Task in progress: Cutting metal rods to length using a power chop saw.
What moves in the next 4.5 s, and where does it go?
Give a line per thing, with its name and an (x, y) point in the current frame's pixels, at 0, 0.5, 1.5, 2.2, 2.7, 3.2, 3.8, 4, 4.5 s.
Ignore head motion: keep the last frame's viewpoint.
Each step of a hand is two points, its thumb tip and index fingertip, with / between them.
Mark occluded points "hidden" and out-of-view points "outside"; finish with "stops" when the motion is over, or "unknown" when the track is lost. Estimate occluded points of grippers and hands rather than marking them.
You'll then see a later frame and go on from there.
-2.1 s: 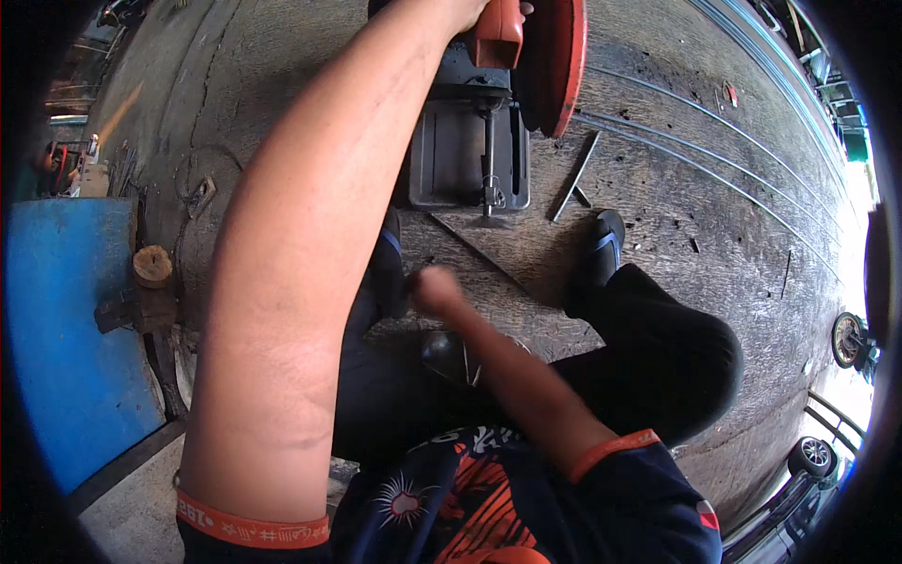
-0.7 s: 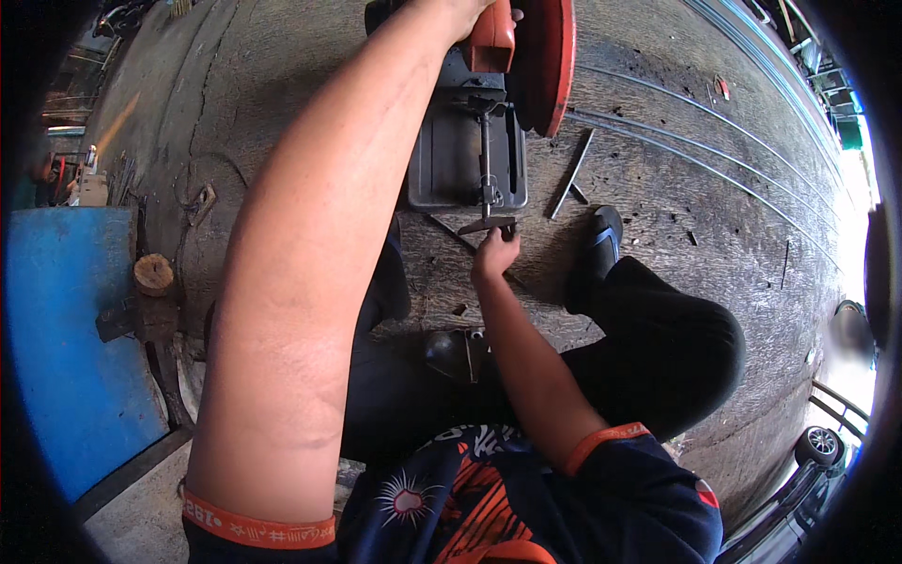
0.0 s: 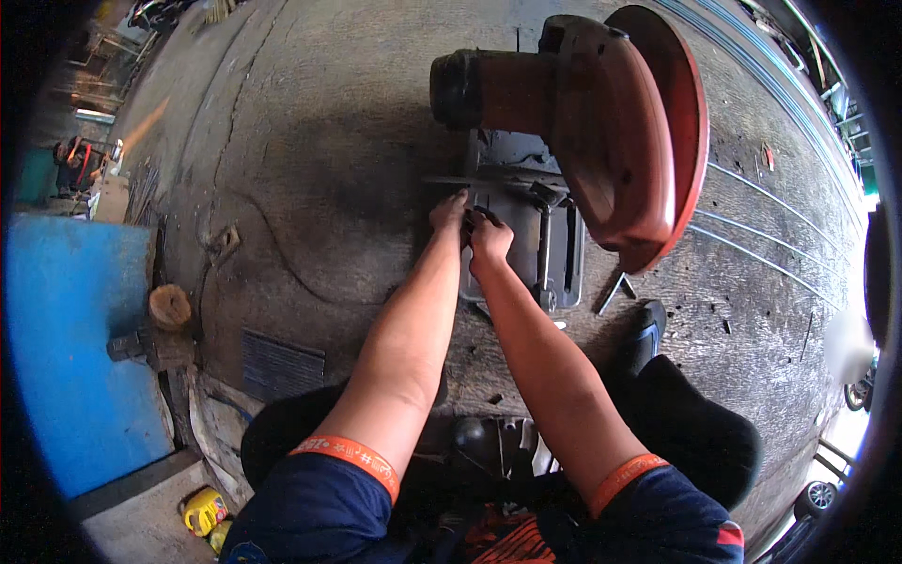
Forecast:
short metal rod: (472, 182) (472, 182) (462, 345) (682, 301) (599, 280) (582, 283) (569, 281) (584, 281) (589, 290)
orange chop saw head: (606, 127) (606, 127) (606, 127) (606, 127) (601, 112) (602, 116) (602, 116) (593, 112) (606, 117)
left hand: (461, 188)/(456, 197) (430, 172)/(438, 175) (473, 338)/(459, 316) (691, 96)/(680, 71) (602, 56)/(574, 69) (611, 55)/(570, 52) (611, 52)/(569, 42) (587, 55)/(559, 56) (607, 58)/(581, 58)
right hand: (473, 211)/(470, 208) (465, 191)/(462, 187) (511, 410)/(533, 343) (689, 296)/(674, 290) (606, 272)/(587, 282) (584, 267)/(567, 280) (571, 266)/(559, 271) (583, 270)/(582, 269) (584, 270)/(586, 264)

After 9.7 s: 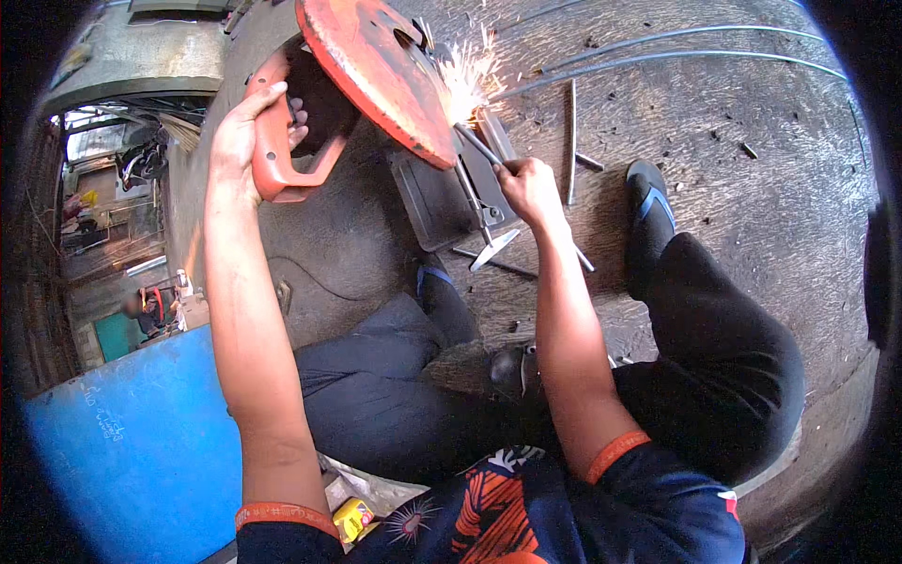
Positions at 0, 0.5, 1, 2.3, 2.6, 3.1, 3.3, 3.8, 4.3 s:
short metal rod: (523, 188) (519, 187) (515, 195) (507, 200) (506, 200) (513, 195) (508, 198) (507, 199) (514, 192)
left hand: (279, 85)/(285, 86) (277, 77)/(286, 86) (257, 68)/(287, 81) (274, 74)/(281, 81) (276, 76)/(283, 83) (283, 88)/(286, 89) stops
right hand: (498, 167)/(504, 172) (496, 166)/(499, 183) (497, 176)/(494, 200) (494, 180)/(490, 198) (490, 182)/(489, 192) (511, 175)/(500, 190) (499, 180)/(492, 197) (492, 184)/(492, 194) (507, 174)/(498, 186)

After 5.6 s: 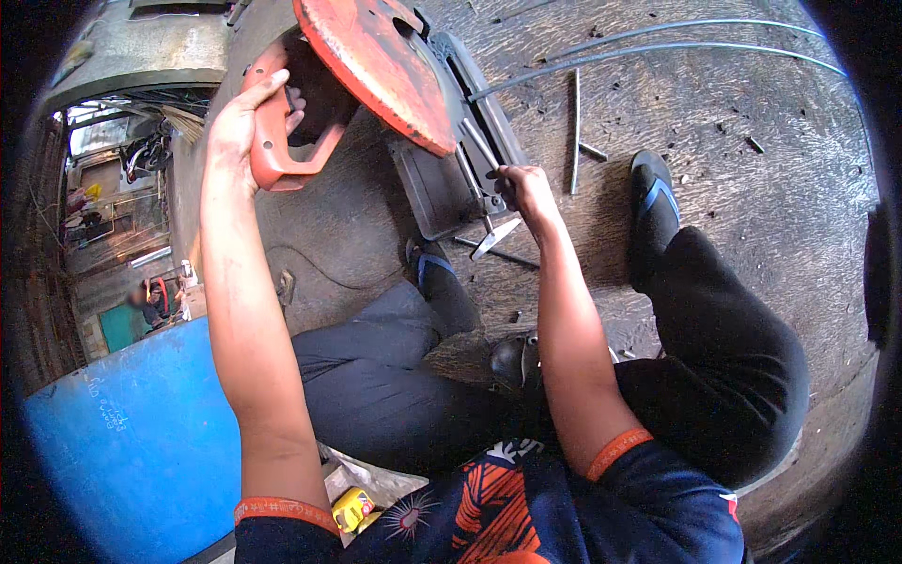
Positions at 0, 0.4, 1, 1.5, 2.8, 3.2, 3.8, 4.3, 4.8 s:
short metal rod: (510, 183) (508, 187) (540, 139) (550, 83) (541, 98) (541, 115) (540, 115) (537, 111) (547, 106)
orange chop saw head: (345, 75) (344, 74) (346, 74) (344, 88) (347, 99) (345, 99) (345, 101) stops
left hand: (279, 75)/(284, 73) (278, 72)/(283, 71) (284, 68)/(290, 65) (275, 79)/(281, 76) (262, 81)/(273, 81) (263, 81)/(273, 82) (262, 82)/(273, 82) (261, 81)/(272, 81) (263, 92)/(268, 91)
right hand: (503, 169)/(494, 178) (491, 170)/(488, 176) (510, 120)/(517, 120) (526, 89)/(533, 86) (515, 103)/(517, 100) (518, 114)/(524, 127) (515, 119)/(524, 121) (514, 116)/(514, 111) (521, 106)/(525, 108)

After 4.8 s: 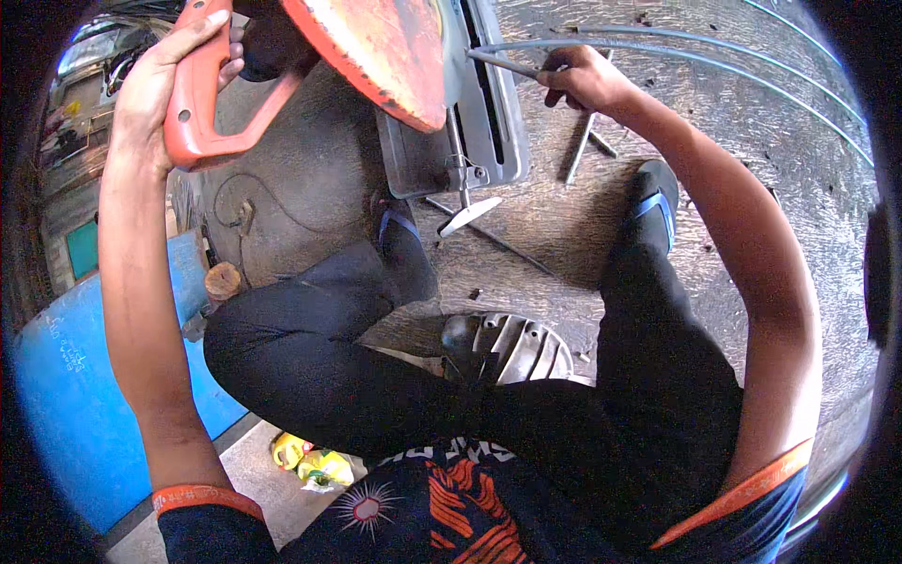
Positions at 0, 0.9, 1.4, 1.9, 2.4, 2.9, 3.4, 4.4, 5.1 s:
short metal rod: (571, 85) (563, 85) (578, 63) (580, 50) (583, 54) (586, 43) (587, 46) (559, 123) (557, 101)
right hand: (540, 77)/(543, 79) (535, 87)/(540, 87) (536, 68)/(528, 58) (545, 57)/(541, 56) (549, 61)/(536, 53) (544, 61)/(532, 48) (546, 63)/(543, 57) (519, 104)/(526, 118) (523, 93)/(539, 95)

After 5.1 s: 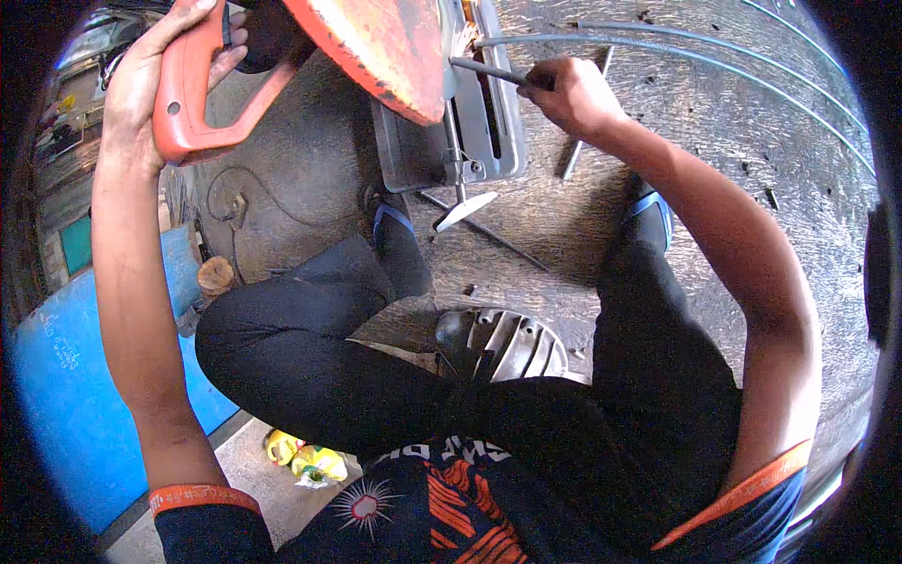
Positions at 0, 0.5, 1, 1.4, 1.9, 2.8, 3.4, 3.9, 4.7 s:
short metal rod: (557, 96) (557, 118) (561, 116) (565, 88) (584, 54) (588, 48) (589, 52) (596, 114) (574, 125)
orange chop saw head: (318, 38) (320, 37) (317, 37) (319, 38) (318, 41) (318, 40) (318, 39) (322, 14) (315, 9)
right hand: (522, 88)/(538, 90) (535, 105)/(521, 119) (527, 103)/(524, 113) (533, 87)/(538, 87) (536, 58)/(532, 50) (540, 62)/(539, 51) (544, 62)/(539, 52) (577, 111)/(575, 115) (544, 96)/(537, 117)

